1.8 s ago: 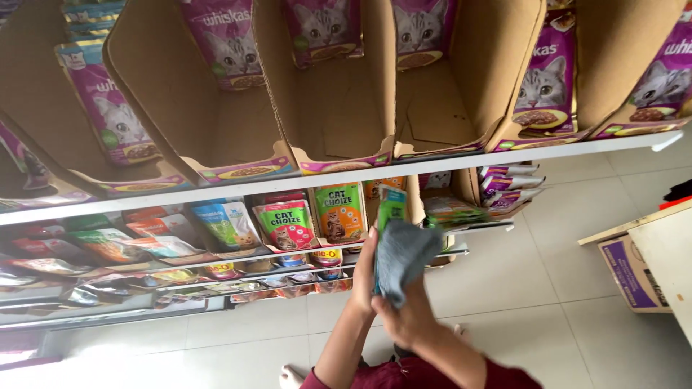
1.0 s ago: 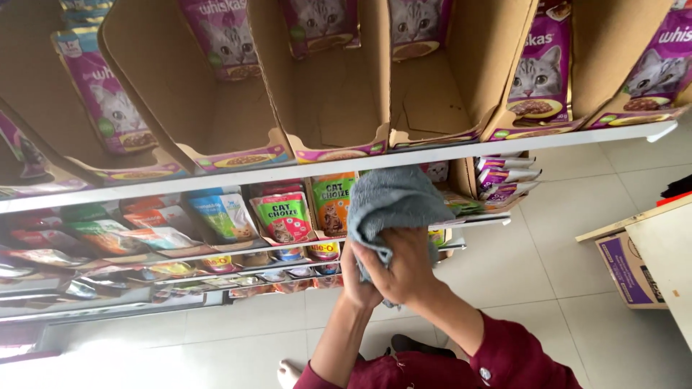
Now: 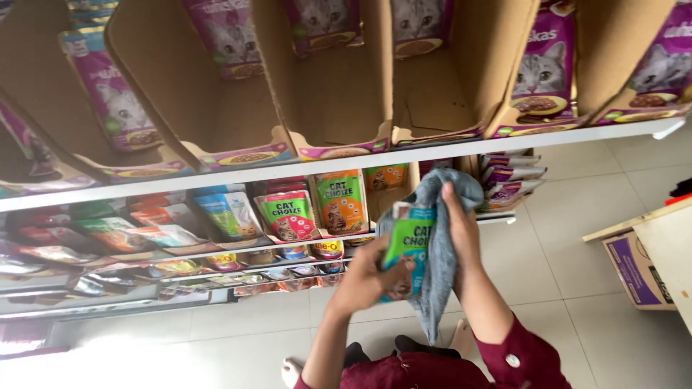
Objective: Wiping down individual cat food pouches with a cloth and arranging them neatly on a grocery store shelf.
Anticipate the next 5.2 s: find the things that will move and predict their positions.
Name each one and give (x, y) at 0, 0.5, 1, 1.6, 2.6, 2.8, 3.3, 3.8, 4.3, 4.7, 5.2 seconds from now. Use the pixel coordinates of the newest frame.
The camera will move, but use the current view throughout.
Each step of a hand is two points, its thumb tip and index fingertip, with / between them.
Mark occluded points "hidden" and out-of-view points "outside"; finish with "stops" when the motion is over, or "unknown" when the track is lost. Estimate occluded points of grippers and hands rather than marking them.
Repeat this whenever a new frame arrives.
gray-blue cloth: (441, 238) (395, 245) (402, 265) (414, 273) (402, 295) (400, 296) (406, 303) (415, 288) (402, 288) (447, 264) (476, 213)
green and teal Cat Choize pouch: (409, 251) (365, 234) (381, 246) (389, 227) (399, 239) (397, 235) (399, 251) (391, 230) (400, 214) (407, 227) (468, 175)
left hand: (410, 269)/(412, 246) (364, 236)/(382, 221) (388, 249)/(371, 213) (396, 258)/(382, 220) (386, 224)/(383, 216) (384, 218)/(382, 210) (389, 234)/(385, 229) (379, 223)/(375, 219) (395, 212)/(391, 203) (400, 229)/(400, 218) (373, 176)/(368, 165)
right hand: (448, 187)/(436, 190) (384, 270)/(372, 254) (403, 259)/(383, 258) (410, 264)/(390, 266) (403, 265)/(400, 250) (401, 266)/(400, 250) (403, 280)/(402, 265) (412, 276)/(414, 270) (400, 285)/(404, 277) (419, 269)/(424, 259) (493, 180)/(497, 163)

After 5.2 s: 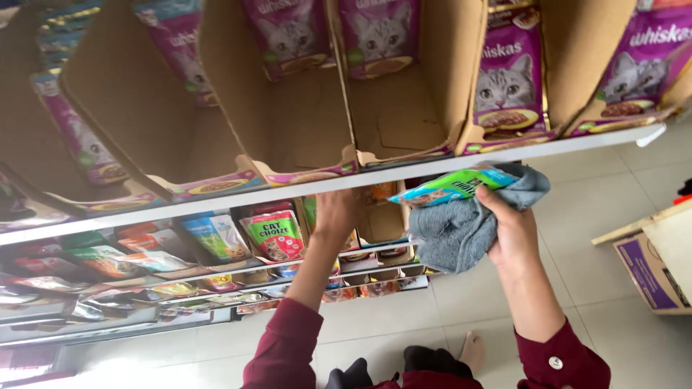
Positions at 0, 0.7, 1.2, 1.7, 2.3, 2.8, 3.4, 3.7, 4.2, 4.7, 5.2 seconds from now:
gray-blue cloth: (465, 225) (417, 214) (456, 205) (386, 307) (499, 261) (391, 270) (403, 264) (398, 275) (428, 236) (422, 233) (443, 274)
green and orange Cat Choize pouch: hidden hidden hidden (431, 203) (439, 213) (363, 258) (384, 270) (396, 276) (417, 288) (412, 305) (394, 286)
left hand: (361, 190)/(355, 179) (362, 214)/(365, 206) (358, 188)/(355, 172) (383, 185)/(378, 182) (419, 208)/(415, 203) (352, 250)/(366, 216) (372, 273)/(392, 241) (369, 282)/(383, 239) (440, 332)/(420, 256) (421, 348)/(413, 267) (388, 297)/(382, 247)
right hand: (480, 190)/(484, 171) (396, 166)/(398, 163) (496, 147)/(498, 131) (396, 289)/(392, 264) (478, 278)/(489, 259) (371, 302)/(377, 262) (392, 285)/(392, 249) (394, 280)/(386, 253) (444, 235)/(434, 245) (445, 245)/(427, 254) (426, 283)/(410, 264)

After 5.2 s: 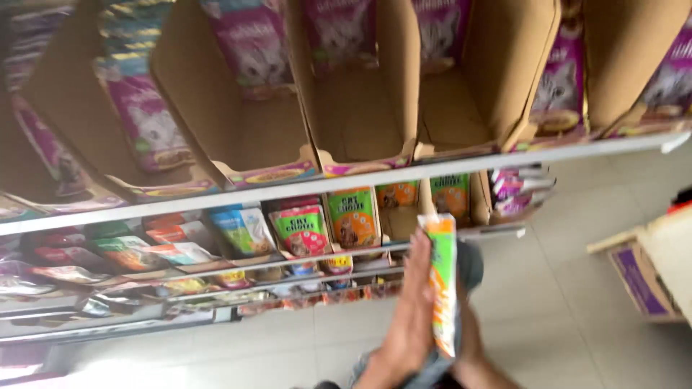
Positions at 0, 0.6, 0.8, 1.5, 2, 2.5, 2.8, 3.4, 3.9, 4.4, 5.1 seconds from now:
gray-blue cloth: (467, 276) (454, 232) (464, 287) (450, 310) (456, 317) (456, 316) (457, 315) (464, 318) (508, 267) (437, 279) (447, 258)
green and orange Cat Choize pouch: (442, 281) (469, 290) (446, 272) (406, 200) (420, 197) (433, 204) (410, 203) stops
green and orange Cat Choize pouch: (451, 194) (451, 194) (451, 194) (451, 194) (451, 194) (451, 194) (451, 194) (456, 205) (491, 230) (418, 262) (422, 271)
left hand: (430, 293)/(420, 246) (474, 308)/(460, 264) (463, 293)/(442, 250) (398, 192)/(389, 185) (403, 199)/(399, 185) (405, 197)/(417, 174) (438, 187)/(435, 172) (437, 198)/(433, 174) (467, 223)/(468, 212) (397, 266)/(406, 229) (418, 286)/(430, 255)
right hand: (452, 284)/(433, 266) (478, 237)/(429, 251) (473, 268)/(431, 259) (442, 273)/(439, 274) (450, 289)/(445, 285) (450, 290)/(445, 287) (452, 293)/(448, 289) (463, 294)/(460, 290) (482, 272)/(478, 265) (413, 294)/(413, 271) (431, 284)/(425, 260)

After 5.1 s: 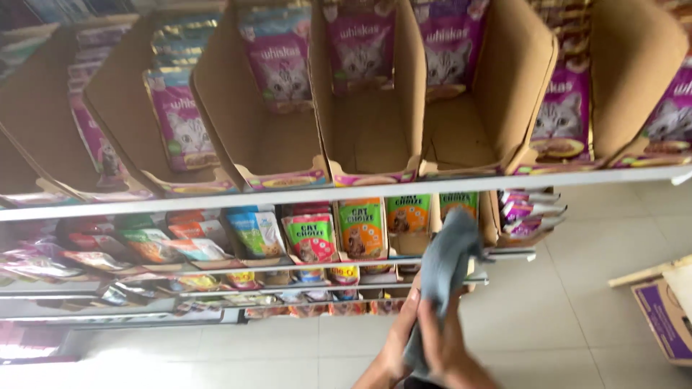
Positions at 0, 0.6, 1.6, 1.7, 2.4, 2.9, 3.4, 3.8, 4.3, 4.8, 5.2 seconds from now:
gray-blue cloth: (446, 276) (454, 276) (410, 330) (413, 321) (432, 333) (415, 353) (417, 350) (437, 341) (512, 277) (431, 306) (423, 312)
green and orange Cat Choize pouch: (422, 281) (429, 290) (401, 268) (399, 276) (432, 261) (433, 223) (419, 222) stops
green and orange Cat Choize pouch: (458, 205) (458, 205) (458, 205) (458, 205) (458, 205) (458, 205) (458, 205) (468, 222) (502, 267) (415, 273) (412, 283)
left hand: (413, 297)/(429, 271) (417, 338)/(429, 282) (401, 302)/(387, 263) (395, 294)/(383, 260) (403, 253)/(400, 236) (398, 219)/(400, 204) (433, 216)/(431, 211) (437, 209)/(436, 202) (453, 251)/(445, 251) (384, 291)/(412, 276) (387, 294)/(420, 293)
right hand: (428, 299)/(426, 277) (435, 298)/(456, 267) (425, 313)/(408, 310) (419, 322)/(402, 316) (434, 311)/(434, 311) (423, 329)/(424, 332) (426, 336)/(424, 336) (451, 325)/(447, 323) (479, 295)/(479, 290) (395, 356)/(408, 318) (401, 351)/(407, 323)

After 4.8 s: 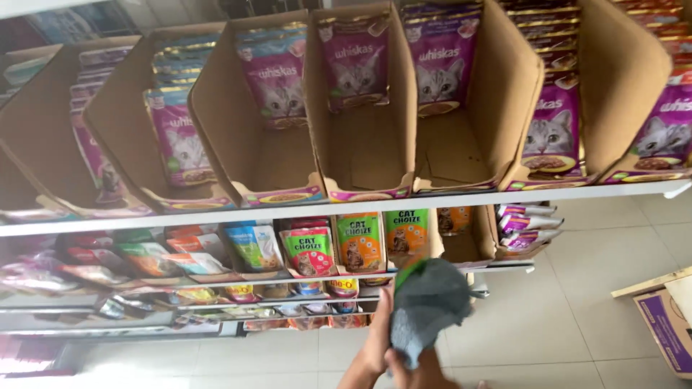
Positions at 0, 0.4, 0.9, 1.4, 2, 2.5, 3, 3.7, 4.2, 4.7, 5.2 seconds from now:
gray-blue cloth: (427, 306) (420, 311) (421, 300) (446, 302) (419, 315) (419, 299) (442, 276) (422, 325) (435, 337) (431, 348) (424, 346)
green and orange Cat Choize pouch: (404, 277) (400, 284) (404, 283) (413, 311) (421, 296) (438, 313) (454, 330) (400, 284) (408, 233) (419, 233) (406, 227)
left hand: (379, 291)/(408, 276) (382, 295)/(417, 293) (388, 301)/(410, 293) (413, 302)/(393, 272) (412, 309)/(397, 266) (396, 308)/(408, 295) (443, 324)/(437, 277) (390, 267)/(381, 245) (396, 208)/(384, 206) (404, 225)/(409, 209) (407, 262)/(413, 258)
right hand: (392, 356)/(404, 318) (397, 351)/(404, 323) (406, 335)/(413, 314) (460, 266)/(416, 272) (424, 303)/(398, 298) (413, 298)/(408, 294) (447, 284)/(434, 264) (416, 309)/(414, 298) (441, 315)/(445, 305) (435, 328)/(438, 319) (429, 324)/(431, 317)

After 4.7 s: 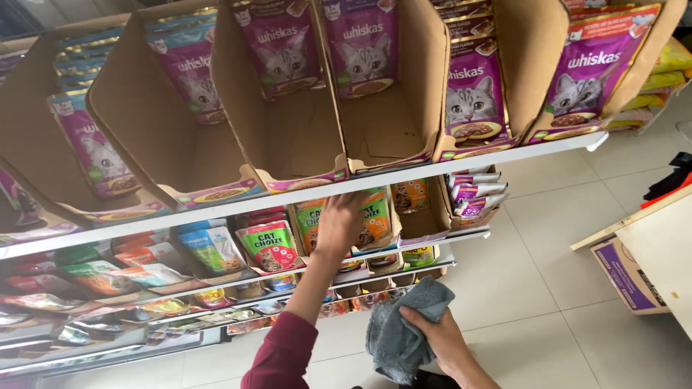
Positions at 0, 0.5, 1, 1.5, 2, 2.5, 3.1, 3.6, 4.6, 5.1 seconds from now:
gray-blue cloth: (404, 330) (398, 329) (396, 333) (405, 329) (425, 328) (470, 255) (413, 282) (422, 281) (446, 311) (389, 294)
green and orange Cat Choize pouch: (371, 219) (366, 215) (368, 211) (358, 210) stops
green and orange Cat Choize pouch: (410, 196) (410, 196) (410, 196) (410, 196) (420, 195) (414, 263) (384, 259) (390, 266) (404, 280) hidden
left hand: (365, 213)/(367, 196) (376, 249)/(382, 244) (382, 245)/(378, 230) (394, 193)/(392, 188) (398, 190)/(398, 183) (404, 239)/(405, 240) (378, 301)/(384, 265) (381, 319)/(393, 288) (418, 312)/(396, 265) (378, 276)/(376, 246)
right hand: (406, 310)/(409, 300) (400, 307)/(403, 300) (398, 312)/(404, 301) (408, 313)/(411, 307) (434, 311)/(438, 305) (430, 287)/(434, 288) (396, 319)/(391, 287) (408, 314)/(400, 292) (454, 308)/(416, 293) (390, 245)/(375, 254)

